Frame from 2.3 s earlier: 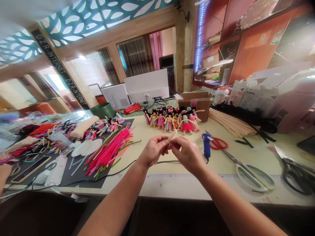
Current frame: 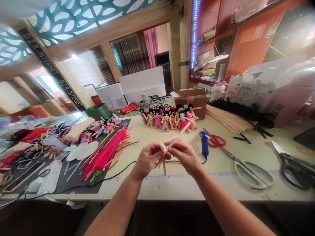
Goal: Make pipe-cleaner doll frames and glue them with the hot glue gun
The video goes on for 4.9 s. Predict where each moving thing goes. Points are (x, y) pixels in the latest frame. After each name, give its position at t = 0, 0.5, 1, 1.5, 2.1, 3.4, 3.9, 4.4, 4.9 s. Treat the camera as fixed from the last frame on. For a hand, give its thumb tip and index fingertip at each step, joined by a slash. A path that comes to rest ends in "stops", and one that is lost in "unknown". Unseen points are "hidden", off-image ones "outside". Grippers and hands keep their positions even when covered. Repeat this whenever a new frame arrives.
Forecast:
beige pipe-cleaner doll frame: (164, 151) (165, 151) (167, 152) (173, 163) (170, 166) (166, 159) (166, 156) (164, 154) (160, 144)
left hand: (166, 151)/(166, 151) (167, 151)/(165, 150) (168, 155)/(168, 155) (173, 169)/(181, 161) (173, 171)/(175, 165) (164, 157)/(165, 161) (165, 155)/(167, 159) (163, 155)/(162, 161) (158, 145)/(157, 149)
right hand: (168, 148)/(165, 145) (167, 151)/(166, 150) (167, 153)/(166, 154) (170, 168)/(171, 169) (171, 167)/(176, 169) (169, 158)/(169, 162) (167, 155)/(169, 159) (166, 152)/(167, 156) (161, 144)/(161, 147)

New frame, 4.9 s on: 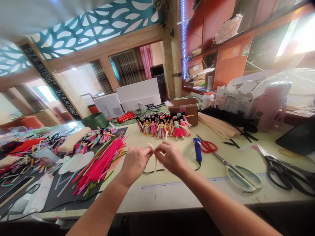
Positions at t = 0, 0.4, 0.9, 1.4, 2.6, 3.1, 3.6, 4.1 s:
beige pipe-cleaner doll frame: (154, 151) (152, 143) (161, 137) (161, 136) (157, 142) (156, 143) (153, 142) (155, 144)
left hand: (152, 152)/(151, 157) (147, 145)/(146, 148) (149, 140)/(149, 142) (141, 138)/(140, 138) (158, 143)/(158, 142) (156, 142)/(157, 143) (152, 141)/(153, 142) (155, 143)/(156, 145)
right hand: (155, 151)/(155, 154) (153, 143)/(153, 145) (163, 137)/(162, 139) (163, 136)/(162, 138) (158, 142)/(158, 145) (159, 143)/(160, 146) (161, 143)/(162, 146) (158, 144)/(158, 147)

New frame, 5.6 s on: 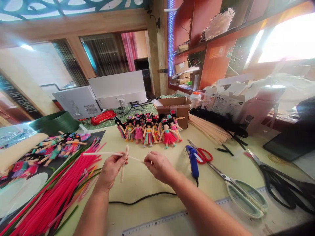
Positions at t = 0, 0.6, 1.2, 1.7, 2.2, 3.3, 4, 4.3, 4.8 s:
beige pipe-cleaner doll frame: (125, 156) (125, 156) (125, 157) (125, 156) (120, 154) (118, 154) (132, 158) (127, 156) (123, 156)
left hand: (127, 157)/(126, 155) (127, 156)/(126, 154) (127, 157)/(126, 155) (126, 156)/(125, 155) (121, 155)/(121, 153) (120, 154)/(119, 153) (134, 158)/(133, 156) (129, 156)/(128, 154) (125, 155)/(123, 154)
right hand: (147, 163)/(146, 165) (144, 165)/(143, 168) (147, 163)/(142, 163) (147, 163)/(145, 165) (149, 159)/(149, 162) (150, 160)/(152, 163) (146, 165)/(146, 169) (148, 166)/(148, 169) (151, 165)/(150, 168)

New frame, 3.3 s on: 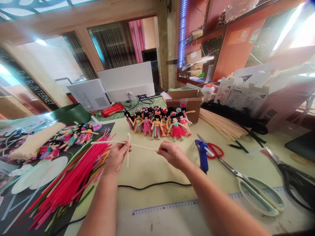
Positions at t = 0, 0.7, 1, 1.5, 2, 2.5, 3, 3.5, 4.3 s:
beige pipe-cleaner doll frame: (129, 144) (141, 149) (137, 147) (133, 146) (137, 147) (145, 151) (138, 147) (139, 147) (150, 150)
left hand: (131, 144)/(130, 143) (143, 149)/(142, 147) (139, 146)/(138, 145) (135, 145)/(134, 144) (139, 147)/(137, 146) (147, 150)/(147, 150) (139, 145)/(139, 145) (140, 145)/(140, 146) (151, 148)/(152, 150)
right hand: (159, 152)/(161, 154) (156, 156)/(155, 160) (157, 157)/(157, 159) (159, 156)/(158, 158) (157, 156)/(157, 155) (154, 157)/(155, 161) (161, 140)/(159, 148) (166, 136)/(163, 142) (148, 152)/(152, 153)

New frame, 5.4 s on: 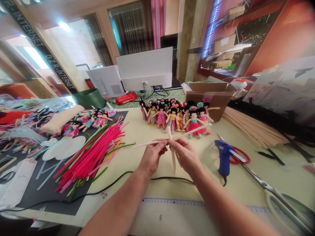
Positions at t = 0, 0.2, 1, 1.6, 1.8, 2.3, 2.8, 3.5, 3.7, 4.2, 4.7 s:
beige pipe-cleaner doll frame: (171, 140) (170, 140) (173, 140) (181, 136) (181, 135) (183, 134) (181, 135) (179, 140) (180, 140) (180, 143) (179, 143)
left hand: (167, 141)/(168, 141) (166, 141)/(167, 140) (167, 140)/(167, 141) (160, 137)/(160, 137) (157, 135)/(157, 136) (143, 130)/(143, 131) (163, 140)/(163, 137) (164, 157)/(167, 154) (167, 160)/(168, 157) (168, 161)/(165, 161) (172, 157)/(167, 161)
right hand: (169, 141)/(167, 142) (169, 141)/(169, 143) (172, 139)/(171, 143) (181, 134)/(181, 138) (181, 133)/(182, 136) (183, 132)/(183, 136) (181, 134)/(181, 137) (177, 140)/(179, 143) (178, 141)/(180, 144) (179, 143)/(180, 146) (180, 143)/(180, 145)

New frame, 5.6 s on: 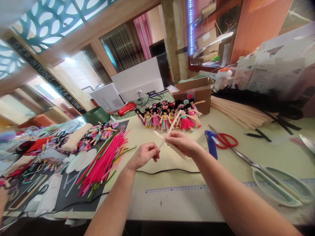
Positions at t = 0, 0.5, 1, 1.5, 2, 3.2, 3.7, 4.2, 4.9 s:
beige pipe-cleaner doll frame: (165, 139) (164, 141) (165, 139) (165, 139) (165, 137) (166, 135) (164, 138) (163, 135) (153, 138)
left hand: (161, 150)/(158, 156) (160, 152)/(157, 156) (161, 149)/(159, 151) (161, 148)/(160, 151) (160, 148)/(160, 152) (158, 147)/(157, 151) (163, 139)/(164, 138) (161, 135)/(163, 137) (154, 136)/(154, 138)
right hand: (165, 138)/(166, 142) (163, 141)/(165, 144) (164, 139)/(165, 142) (164, 138)/(167, 141) (164, 136)/(167, 140) (165, 135)/(168, 139) (163, 137)/(164, 138) (164, 135)/(164, 137) (164, 138)/(163, 133)

